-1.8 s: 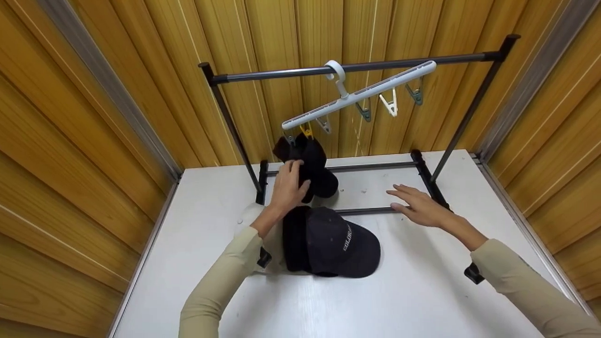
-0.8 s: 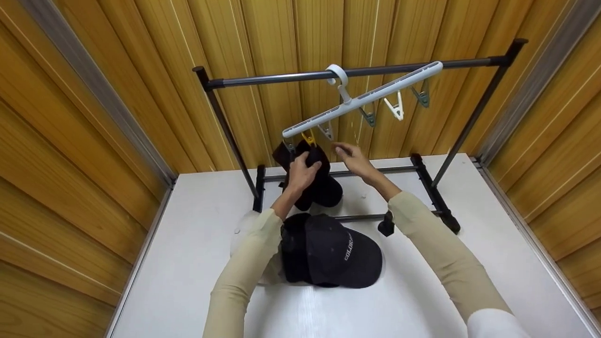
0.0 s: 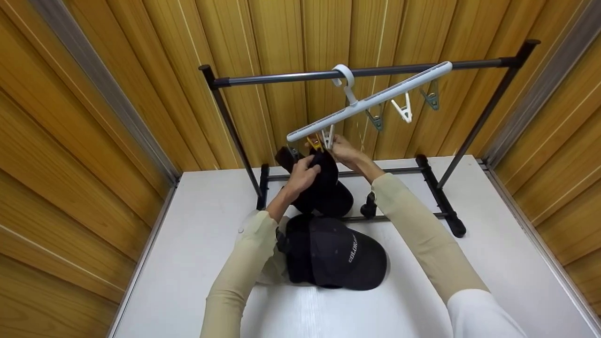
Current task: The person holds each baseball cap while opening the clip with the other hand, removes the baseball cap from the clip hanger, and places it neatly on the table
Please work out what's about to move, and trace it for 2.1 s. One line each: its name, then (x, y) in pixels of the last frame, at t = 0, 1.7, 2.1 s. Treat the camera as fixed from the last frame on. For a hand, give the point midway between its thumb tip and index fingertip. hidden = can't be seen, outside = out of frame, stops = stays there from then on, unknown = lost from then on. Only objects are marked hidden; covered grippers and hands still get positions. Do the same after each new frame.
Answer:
black baseball cap: (328, 185) (342, 190) (338, 183)
left hand: (326, 167) (343, 172) (342, 167)
right hand: (321, 143) (331, 141) (348, 137)

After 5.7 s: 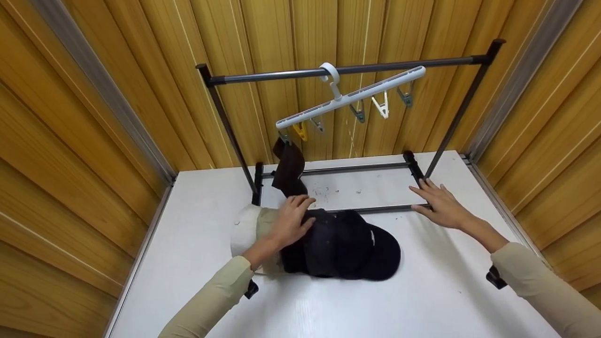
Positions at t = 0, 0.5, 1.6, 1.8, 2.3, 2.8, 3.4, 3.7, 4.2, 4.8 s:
brown baseball cap: (289, 170) (289, 170) (289, 170) (289, 170) (293, 169) (293, 171) (294, 177) (297, 177) stops
left hand: (320, 211) (290, 195) (290, 165) (292, 160) (296, 155) (294, 157) (295, 160) (301, 159) (304, 160) (309, 166)
right hand: (416, 201) (410, 203) (341, 172) (325, 167) (307, 152) (301, 143) (294, 137) stops

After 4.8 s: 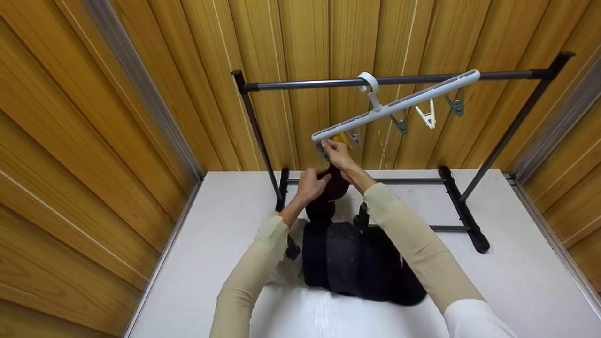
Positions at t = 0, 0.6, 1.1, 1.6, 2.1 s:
brown baseball cap: (327, 191) (324, 188) (312, 185) (313, 175) (341, 180)
white clip hanger: (393, 107) (381, 127) stops
left hand: (336, 177) (327, 172) (315, 165) (314, 151) (339, 151)
right hand: (325, 146) (334, 151) (367, 167) (406, 188) (446, 204)

